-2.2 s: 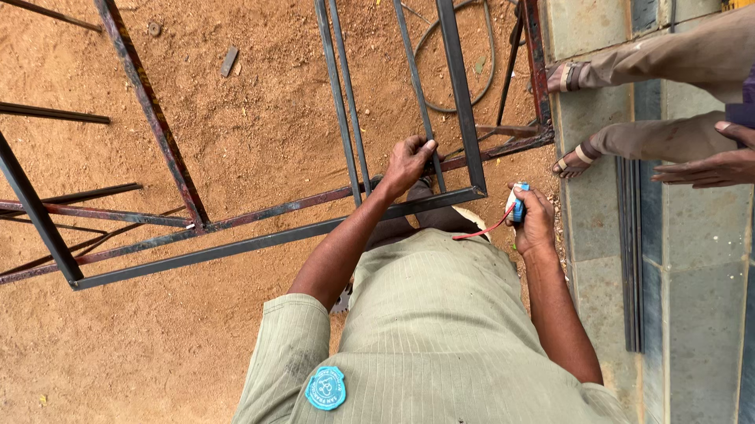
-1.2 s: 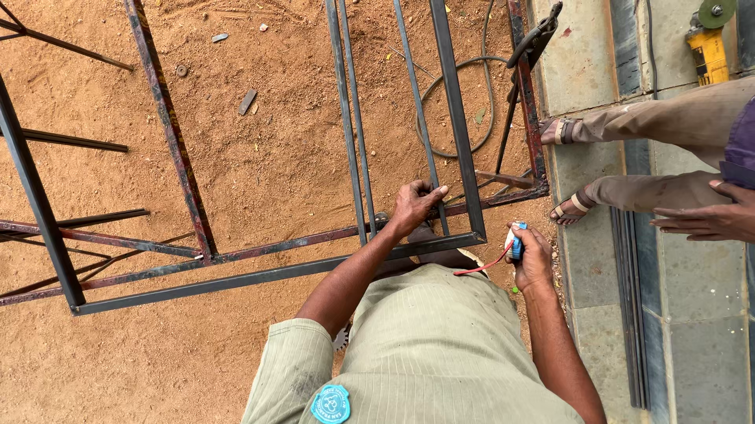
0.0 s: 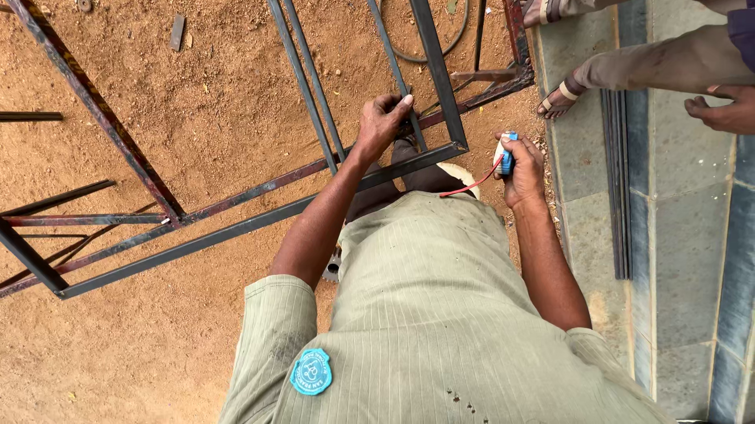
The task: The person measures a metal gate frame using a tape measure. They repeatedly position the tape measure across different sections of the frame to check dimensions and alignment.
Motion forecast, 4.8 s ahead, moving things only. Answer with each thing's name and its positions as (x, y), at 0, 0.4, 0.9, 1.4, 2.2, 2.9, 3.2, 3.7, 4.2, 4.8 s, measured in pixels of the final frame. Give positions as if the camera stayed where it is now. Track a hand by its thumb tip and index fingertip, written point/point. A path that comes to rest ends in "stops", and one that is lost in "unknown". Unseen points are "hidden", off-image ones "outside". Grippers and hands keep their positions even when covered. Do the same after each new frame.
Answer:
blue and white tape measure: (505, 154) (503, 157) (503, 157) (502, 156) (454, 162) (362, 161) (384, 144) (435, 138) (503, 130) (496, 150)
thin grey metal rod: (396, 73) (393, 65) (372, 27) (389, 66) (354, 60) stops
thin grey metal rod: (315, 80) (315, 80) (315, 80) (315, 80) (315, 80) (263, 59) (288, 37) (337, 72) (343, 104) (350, 103)
thin grey metal rod: (304, 85) (304, 85) (304, 85) (304, 85) (261, 74) (273, 63) (276, 53) (286, 85) (299, 120) (299, 120)
thin grey metal rod: (301, 86) (301, 86) (301, 86) (301, 86) (260, 75) (272, 64) (272, 54) (282, 86) (294, 123) (294, 123)
left hand: (409, 98)/(412, 104) (410, 97)/(409, 102) (406, 100)/(408, 107) (405, 98)/(408, 106) (300, 100)/(292, 105) (299, 108)/(313, 115) (304, 108)/(322, 120) (324, 118)/(311, 104) (378, 119)/(373, 108) (371, 117)/(363, 102)
right hand: (507, 140)/(498, 135) (503, 143)/(495, 138) (504, 143)/(496, 139) (503, 141)/(494, 137) (437, 145)/(438, 145) (333, 145)/(343, 146) (360, 120)/(359, 125) (384, 104)/(385, 103) (483, 94)/(477, 82) (475, 113)/(472, 108)

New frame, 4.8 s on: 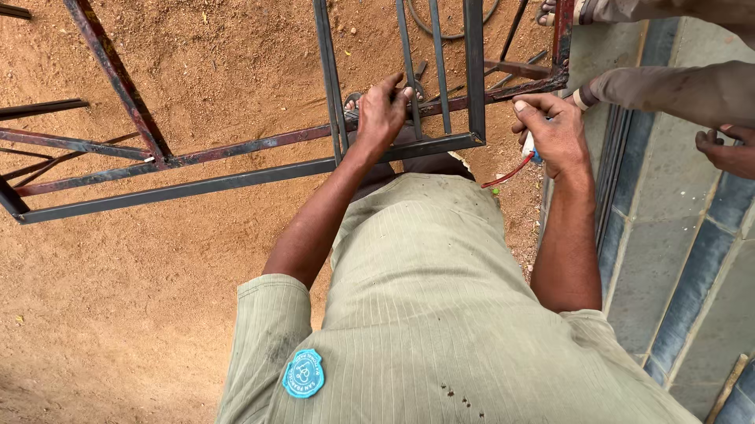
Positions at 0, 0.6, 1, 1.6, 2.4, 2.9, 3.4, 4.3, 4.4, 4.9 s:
blue and white tape measure: (532, 147) hidden hidden hidden (431, 88) (498, 139) (495, 131) (529, 114) (509, 114) (408, 132)
thin grey metal rod: (334, 75) (325, 38) (349, 13) (358, 38) (373, 76) (373, 76) (375, 68) outside stops
thin grey metal rod: (328, 78) (318, 38) (319, 20) (323, 45) (329, 82) (351, 78) (354, 69) outside stops
left hand: (408, 90)/(401, 72) (321, 83)/(336, 85) (336, 78)/(343, 87) (343, 76)/(341, 87) (337, 72)/(341, 71) (358, 70)/(359, 68) (362, 70)/(361, 64) (317, 49)/(298, 39) (341, 54)/(301, 21) (431, 152)/(423, 75)
right hand: (520, 105)/(516, 100) (321, 125)/(338, 106) (360, 96)/(374, 92) (365, 99)/(380, 98) (406, 80)/(417, 75) (480, 109)/(487, 106) (480, 107)/(484, 108) (547, 81)/(516, 86) (534, 78)/(512, 81) (413, 110)/(403, 111)

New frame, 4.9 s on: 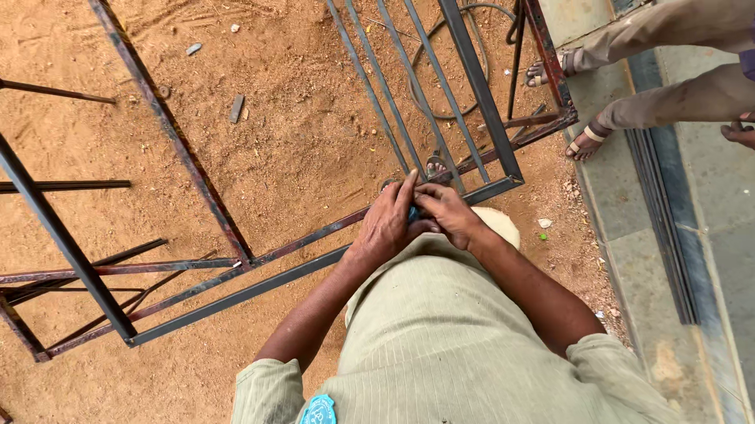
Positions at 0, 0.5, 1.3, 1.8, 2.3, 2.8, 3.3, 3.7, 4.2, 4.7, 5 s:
blue and white tape measure: (414, 213) (329, 203) (330, 190) (329, 184) (334, 182) (330, 192) (366, 150) hidden hidden hidden hidden
thin grey metal rod: (448, 92) (448, 92) (471, 108) (472, 120) (476, 122) (460, 82) stops
thin grey metal rod: (420, 94) (420, 94) (420, 94) (420, 94) (420, 94) (459, 81) (425, 64) (402, 72) (379, 92) (288, 122) (303, 129)
thin grey metal rod: (389, 97) (389, 97) (389, 97) (389, 97) (389, 97) (426, 90) (417, 68) (397, 74) (374, 94) (284, 124) (299, 132)
thin grey metal rod: (373, 99) (373, 99) (373, 99) (373, 99) (373, 99) (373, 99) (410, 71) (390, 75) (368, 96) (278, 126) (295, 134)
left hand: (436, 227)/(413, 169) (342, 197)/(338, 193) (345, 183)/(337, 183) (345, 178)/(337, 179) (351, 175)/(343, 175) (343, 181)/(311, 157) (388, 135)/(371, 131) (423, 67)/(388, 89) (388, 90)/(369, 102) (309, 122)/(285, 132) (315, 124)/(295, 135)
right hand: (414, 193)/(406, 195) (531, 139)/(526, 140) (485, 163)/(495, 164) (485, 164)/(492, 168) (486, 168)/(499, 163) (463, 146)/(479, 124) (431, 151)/(455, 117) (428, 169)/(448, 142) (422, 195)/(428, 170) (337, 224)/(350, 194) (326, 224)/(350, 192)

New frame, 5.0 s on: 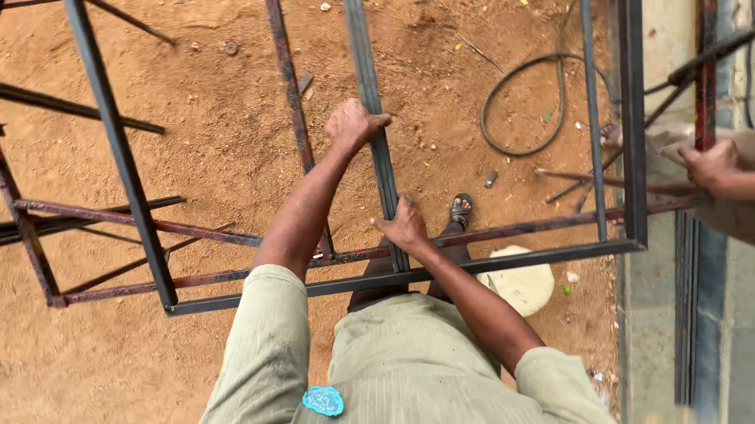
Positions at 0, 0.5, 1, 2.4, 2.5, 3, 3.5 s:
blue and white tape measure: hidden (368, 154) (449, 230) (407, 211) (407, 211) (412, 210) (414, 207)
thin grey metal rod: (592, 118) (639, 141) (602, 160) (523, 195) (522, 195) (516, 187) (513, 193)
thin grey metal rod: (381, 124) (329, 164) stops
thin grey metal rod: (376, 125) (325, 165) stops
thin grey metal rod: (372, 126) (321, 166) stops
left hand: (389, 121)/(365, 126) (389, 166)/(374, 146) (472, 249)/(461, 196) (421, 205)/(412, 204) (421, 205)/(412, 204) (426, 205)/(417, 202) (428, 202)/(420, 199)
right hand: (371, 221)/(402, 195) (570, 188)/(593, 174) (509, 200)/(540, 190) (504, 207)/(512, 205) (505, 206)/(511, 205) (508, 206)/(514, 206) (534, 214)/(531, 212)

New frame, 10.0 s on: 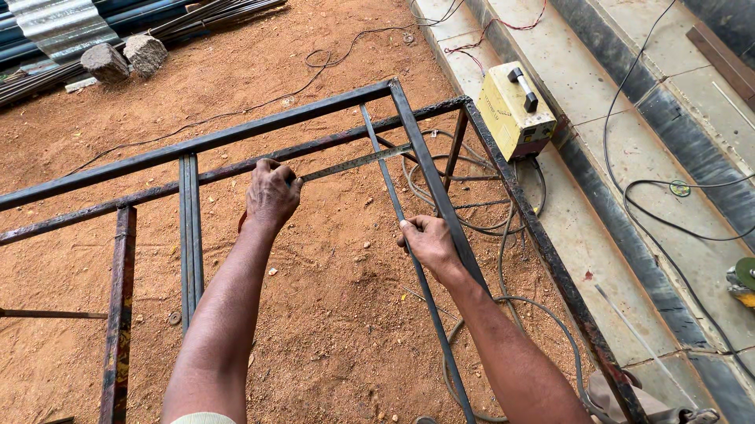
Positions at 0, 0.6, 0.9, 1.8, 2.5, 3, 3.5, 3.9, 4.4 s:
blue and white tape measure: (290, 183) (289, 177) (290, 175) (291, 175) (250, 423) outside outside outside outside
thin grey metal rod: (415, 253) (415, 252) (416, 251) (417, 253) (420, 293) stops
left hand: (301, 181)/(291, 181) (299, 178)/(289, 176) (301, 176)/(291, 174) (302, 176)/(292, 175) (272, 416)/(260, 390) outside outside outside outside
right hand: (402, 223)/(400, 230) (404, 222)/(401, 228) (405, 221)/(402, 226) (405, 219)/(402, 227) (428, 263)/(441, 237) outside outside outside outside

